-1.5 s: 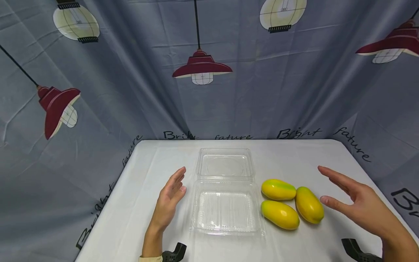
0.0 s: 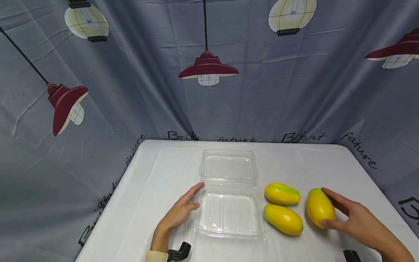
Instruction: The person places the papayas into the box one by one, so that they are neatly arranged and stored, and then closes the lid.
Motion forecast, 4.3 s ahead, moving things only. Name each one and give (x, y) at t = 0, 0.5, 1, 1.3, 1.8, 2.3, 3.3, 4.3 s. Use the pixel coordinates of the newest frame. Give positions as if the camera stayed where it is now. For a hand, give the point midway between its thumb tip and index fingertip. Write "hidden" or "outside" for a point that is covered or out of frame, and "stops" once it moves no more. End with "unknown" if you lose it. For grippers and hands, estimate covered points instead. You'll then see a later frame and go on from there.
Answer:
yellow papaya: (320, 208) (311, 200) (285, 193) (266, 190) (233, 195) (215, 208) (209, 208) (209, 208)
right hand: (324, 205) (317, 196) (291, 190) (272, 188) (238, 194) (218, 204) (220, 206) (272, 210)

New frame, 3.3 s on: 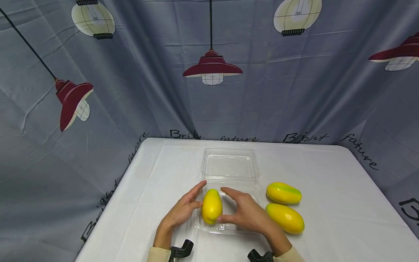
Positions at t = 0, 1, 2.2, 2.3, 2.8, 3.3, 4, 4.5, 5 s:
yellow papaya: (285, 218) (285, 218) (284, 217) (285, 217) (278, 203) (244, 194) (235, 197) stops
right hand: (222, 204) (274, 209) (294, 221) (295, 221) (289, 206) (253, 196) (243, 197) (248, 195) (271, 193)

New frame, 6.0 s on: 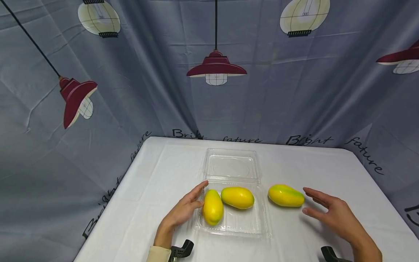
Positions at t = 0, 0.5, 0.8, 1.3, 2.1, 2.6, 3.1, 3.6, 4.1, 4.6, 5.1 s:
yellow papaya with green streak: (286, 196) (286, 196) (286, 196) (292, 195) (254, 214) (245, 217) (241, 219) (243, 220) (246, 223) stops
right hand: (307, 200) (300, 199) (301, 199) (309, 200) (270, 216) (259, 219) (254, 221) (255, 222) (272, 192) (270, 177) (263, 180)

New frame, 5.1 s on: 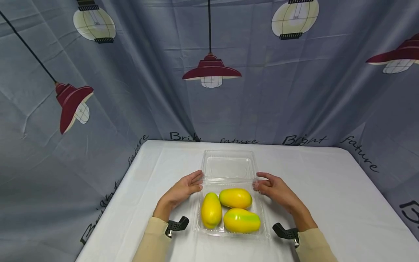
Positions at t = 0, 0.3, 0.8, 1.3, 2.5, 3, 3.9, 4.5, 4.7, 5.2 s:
clear plastic clamshell box: (229, 194) (230, 191) (231, 191) (233, 197) (233, 212) (234, 213) (234, 209) stops
left hand: (206, 180) (206, 178) (206, 173) (208, 174) (201, 213) (203, 216) (204, 230) stops
right hand: (260, 180) (260, 179) (262, 182) (269, 171) (276, 210) (273, 221) (273, 243) (273, 243) (273, 242) (271, 240)

